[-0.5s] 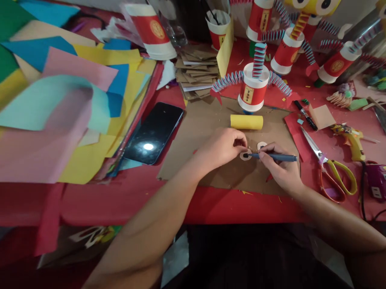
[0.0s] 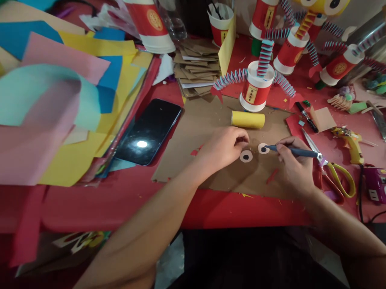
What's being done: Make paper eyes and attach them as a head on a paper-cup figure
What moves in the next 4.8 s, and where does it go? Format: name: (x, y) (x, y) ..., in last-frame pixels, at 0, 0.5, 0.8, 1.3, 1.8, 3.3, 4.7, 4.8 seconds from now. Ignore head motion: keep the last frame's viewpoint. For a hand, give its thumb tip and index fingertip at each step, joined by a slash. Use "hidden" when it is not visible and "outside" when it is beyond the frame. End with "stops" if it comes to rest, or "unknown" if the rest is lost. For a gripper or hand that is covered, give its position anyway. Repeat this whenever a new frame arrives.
dark blue marker pen: (291, 151) (291, 148) (286, 150) (286, 150) (284, 150) (286, 151) stops

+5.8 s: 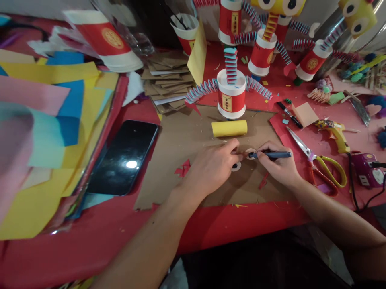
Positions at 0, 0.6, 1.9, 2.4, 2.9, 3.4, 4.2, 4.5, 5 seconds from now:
dark blue marker pen: (271, 155) (276, 150) (285, 154) (285, 154) hidden hidden hidden hidden hidden
left hand: (232, 156)/(241, 160) (225, 133)/(228, 139) (214, 125)/(218, 134) (235, 153)/(235, 156) (231, 156)/(233, 159) (230, 152)/(234, 154) (233, 150)/(235, 152) (230, 147)/(234, 148) (234, 154)/(246, 156)
right hand: (259, 153)/(258, 157) (283, 146)/(266, 143) (288, 136)/(272, 139) (285, 140)/(274, 138) (274, 143)/(262, 144) (257, 150)/(251, 150) (264, 151)/(257, 151) (263, 150)/(248, 150) (271, 145)/(254, 144)

